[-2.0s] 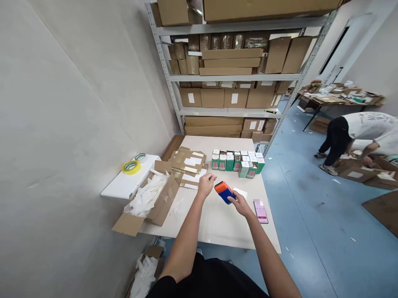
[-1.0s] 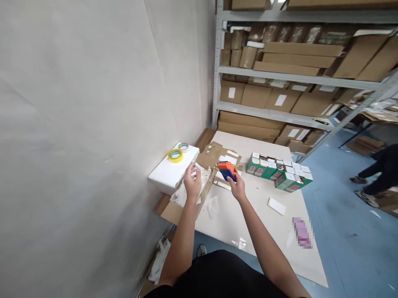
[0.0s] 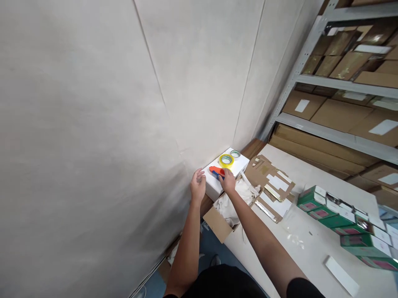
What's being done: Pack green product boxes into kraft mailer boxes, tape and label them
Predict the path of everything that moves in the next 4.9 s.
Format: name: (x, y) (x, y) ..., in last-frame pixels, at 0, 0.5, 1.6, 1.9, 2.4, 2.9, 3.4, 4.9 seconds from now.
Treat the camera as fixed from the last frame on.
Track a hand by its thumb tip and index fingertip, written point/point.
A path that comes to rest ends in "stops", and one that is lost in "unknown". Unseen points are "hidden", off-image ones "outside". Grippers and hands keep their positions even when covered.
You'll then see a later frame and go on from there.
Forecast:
green and white product box: (365, 245) (365, 245) (365, 245) (365, 245) (360, 240) (328, 235) (299, 246) (295, 247)
left hand: (204, 175)/(202, 169) (262, 180)/(262, 172) (368, 251)/(370, 243) (367, 247)/(370, 236) (360, 248)/(367, 241) (329, 242)/(331, 231) (296, 246)/(300, 243) (297, 255)/(297, 246)
right hand: (220, 175)/(222, 170) (271, 191)/(274, 183) (386, 262)/(393, 254) (378, 260)/(384, 250) (365, 249)/(368, 240) (338, 248)/(336, 236) (306, 249)/(307, 243) unknown

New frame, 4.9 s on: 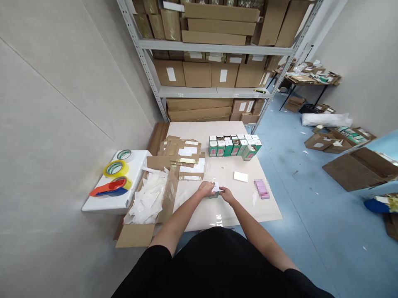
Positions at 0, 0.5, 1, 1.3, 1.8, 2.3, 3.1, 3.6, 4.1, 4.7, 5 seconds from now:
pale blue tumbler: hidden hidden hidden hidden (214, 189) (214, 190) (216, 168) (222, 170) (231, 169) (230, 171) (222, 173)
left hand: (215, 194)/(214, 189) (212, 181)/(212, 183) (209, 182)/(210, 181) (213, 189)/(212, 183) (216, 197)/(213, 183) (216, 197)/(212, 185) (219, 201)/(211, 183) (226, 169)/(205, 147) (237, 164)/(207, 144) (235, 164)/(206, 146) (226, 164)/(200, 146)

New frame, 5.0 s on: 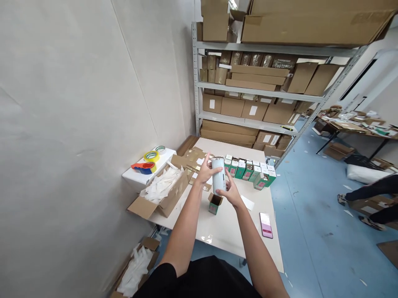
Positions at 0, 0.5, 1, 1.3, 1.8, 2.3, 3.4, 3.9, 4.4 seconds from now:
pale blue tumbler: (218, 175) (213, 169) (211, 169) (211, 168) (214, 170) (215, 172) (214, 190) (215, 199) hidden
left hand: (222, 168)/(209, 151) (215, 165)/(207, 147) (214, 165)/(208, 149) (215, 163)/(208, 147) (218, 164)/(210, 148) (219, 166)/(211, 150) (215, 190)/(221, 185) (214, 203)/(219, 200) (214, 196)/(214, 194)
right hand: (216, 189)/(226, 170) (207, 180)/(226, 165) (205, 178)/(226, 167) (205, 178)/(226, 166) (209, 178)/(229, 166) (209, 181)/(229, 168) (220, 200)/(220, 204) unknown

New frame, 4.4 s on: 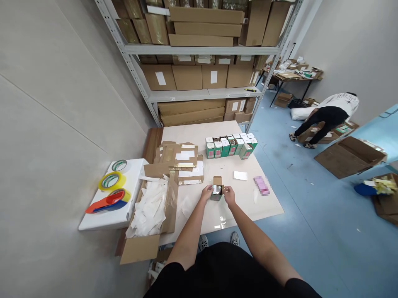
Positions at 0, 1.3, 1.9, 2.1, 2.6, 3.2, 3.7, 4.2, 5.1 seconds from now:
orange and blue tape dispenser: (109, 201) (109, 201) (109, 201) (109, 201) (109, 201) (115, 208) (157, 188) (230, 184) (262, 199)
green and white product box: (216, 192) (217, 192) (203, 190) stops
left hand: (214, 187)/(213, 185) (215, 197)/(215, 187) (200, 192)/(199, 183) (194, 189)/(193, 178) (144, 206)/(138, 197) (101, 247)/(90, 241) (124, 212)/(116, 209) (197, 179)/(195, 175) (230, 177)/(226, 175)

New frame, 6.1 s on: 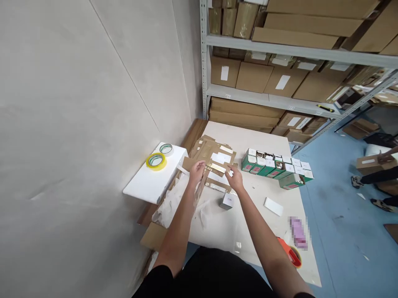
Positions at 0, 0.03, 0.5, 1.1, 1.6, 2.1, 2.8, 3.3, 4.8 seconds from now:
kraft mailer box with white labels: (215, 157) (215, 157) (214, 156) (216, 159) (224, 154) (244, 156) (258, 200) (255, 222) (256, 227)
left hand: (204, 165)/(204, 163) (203, 163)/(204, 162) (204, 159)/(203, 159) (204, 158)/(202, 156) (208, 149)/(207, 147) (222, 152)/(220, 146) (243, 201)/(233, 191) (240, 224)/(233, 210) (247, 242)/(249, 230)
right hand: (226, 173)/(226, 166) (225, 172)/(225, 165) (223, 172)/(224, 165) (220, 176)/(222, 173) (234, 166)/(237, 165) (264, 170)/(266, 169) (289, 217)/(288, 212) (280, 244)/(278, 231) (273, 241)/(272, 236)

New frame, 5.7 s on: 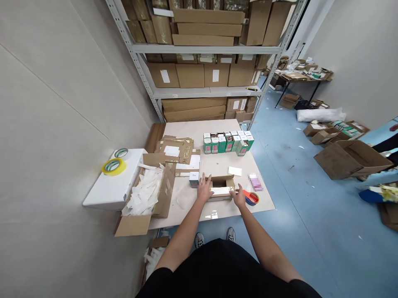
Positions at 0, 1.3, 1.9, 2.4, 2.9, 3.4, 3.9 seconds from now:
orange and blue tape dispenser: (251, 198) (251, 198) (251, 198) (251, 198) (248, 195) (249, 196) (255, 188)
kraft mailer box with white labels: (221, 187) (218, 191) (222, 202) (221, 195) stops
left hand: (214, 193)/(210, 176) (214, 196)/(209, 187) (216, 204)/(212, 194) (216, 197)/(211, 189) stops
right hand: (231, 191)/(238, 185) (229, 193)/(231, 185) (233, 201)/(234, 193) (231, 195)/(232, 187) (247, 187)/(247, 180) (249, 204)/(247, 198) (257, 194)/(254, 188)

